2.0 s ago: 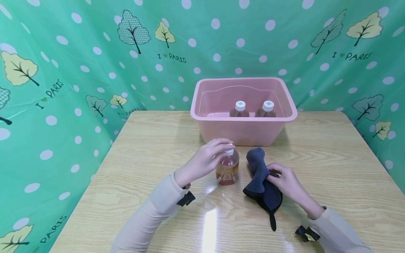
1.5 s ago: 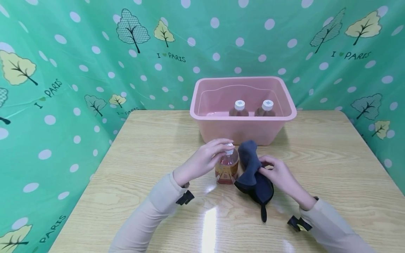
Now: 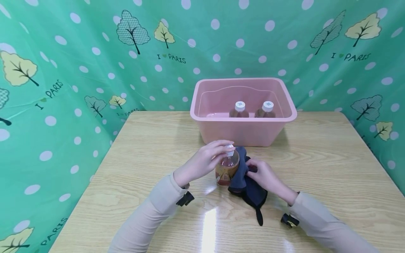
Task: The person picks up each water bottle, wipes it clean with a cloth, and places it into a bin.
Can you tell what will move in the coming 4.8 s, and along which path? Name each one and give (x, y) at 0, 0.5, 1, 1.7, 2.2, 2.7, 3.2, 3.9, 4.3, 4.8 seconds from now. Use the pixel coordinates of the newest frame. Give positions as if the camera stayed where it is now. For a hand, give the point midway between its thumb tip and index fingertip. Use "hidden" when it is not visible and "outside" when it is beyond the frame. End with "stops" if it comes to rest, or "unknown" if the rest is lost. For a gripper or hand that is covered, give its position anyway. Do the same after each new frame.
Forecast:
dark gray cleaning cloth: (246, 181) (246, 181) (245, 174) (244, 176) (245, 183) (245, 178) (245, 171) (245, 177) (246, 181) (246, 182)
right hand: (244, 171) (244, 172) (246, 165) (245, 168) (244, 174) (245, 169) (246, 161) (244, 169) (244, 172) (245, 173)

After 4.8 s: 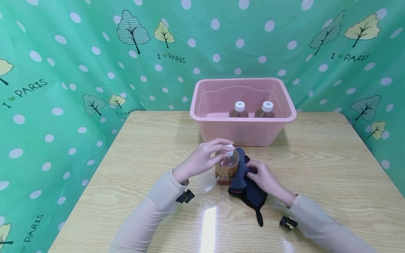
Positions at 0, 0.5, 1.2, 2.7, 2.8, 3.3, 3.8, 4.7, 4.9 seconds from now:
dark gray cleaning cloth: (246, 181) (255, 181) (260, 180) (258, 180) (258, 179) (251, 172) (246, 171) (245, 178) (245, 179)
right hand: (244, 172) (256, 173) (263, 172) (261, 172) (260, 171) (253, 164) (247, 163) (244, 171) (244, 171)

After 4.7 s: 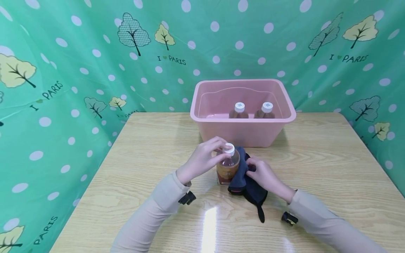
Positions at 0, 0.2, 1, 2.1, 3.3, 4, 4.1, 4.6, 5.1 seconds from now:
dark gray cleaning cloth: (246, 179) (246, 179) (246, 171) (246, 178) (246, 171) (246, 178) stops
right hand: (245, 171) (245, 171) (245, 162) (244, 169) (246, 162) (244, 169) (244, 169) (244, 171) (248, 170)

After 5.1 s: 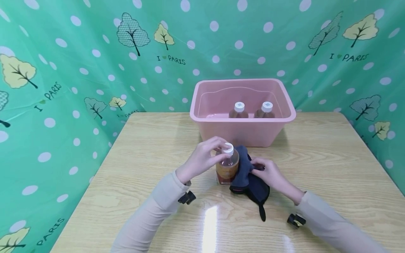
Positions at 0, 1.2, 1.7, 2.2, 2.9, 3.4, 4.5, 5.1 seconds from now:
white-capped plastic bottle of amber drink: (227, 167) (216, 137) (211, 104) (211, 83) (211, 98) (212, 108) (213, 113) (215, 114)
dark gray cleaning cloth: (248, 179) (267, 178) (268, 180) stops
left hand: (229, 154) (214, 113) (210, 69) (211, 49) (211, 73) (212, 88) (213, 102) (214, 105)
right hand: (248, 169) (272, 172) (274, 173) (274, 175) (274, 176) (274, 177) (272, 177) (275, 174)

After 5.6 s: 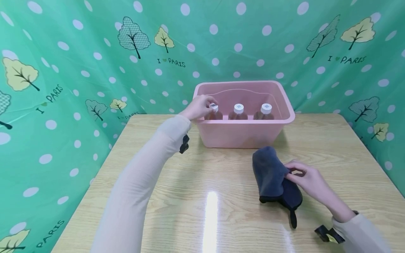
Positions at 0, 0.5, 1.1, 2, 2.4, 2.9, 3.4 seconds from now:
dark gray cleaning cloth: (275, 180) (285, 178) (267, 184) (253, 185) stops
left hand: (214, 106) (213, 106) (212, 107) (205, 119) (200, 131) (197, 143) (196, 154)
right hand: (283, 173) (293, 172) (267, 177) (249, 181) (250, 186) stops

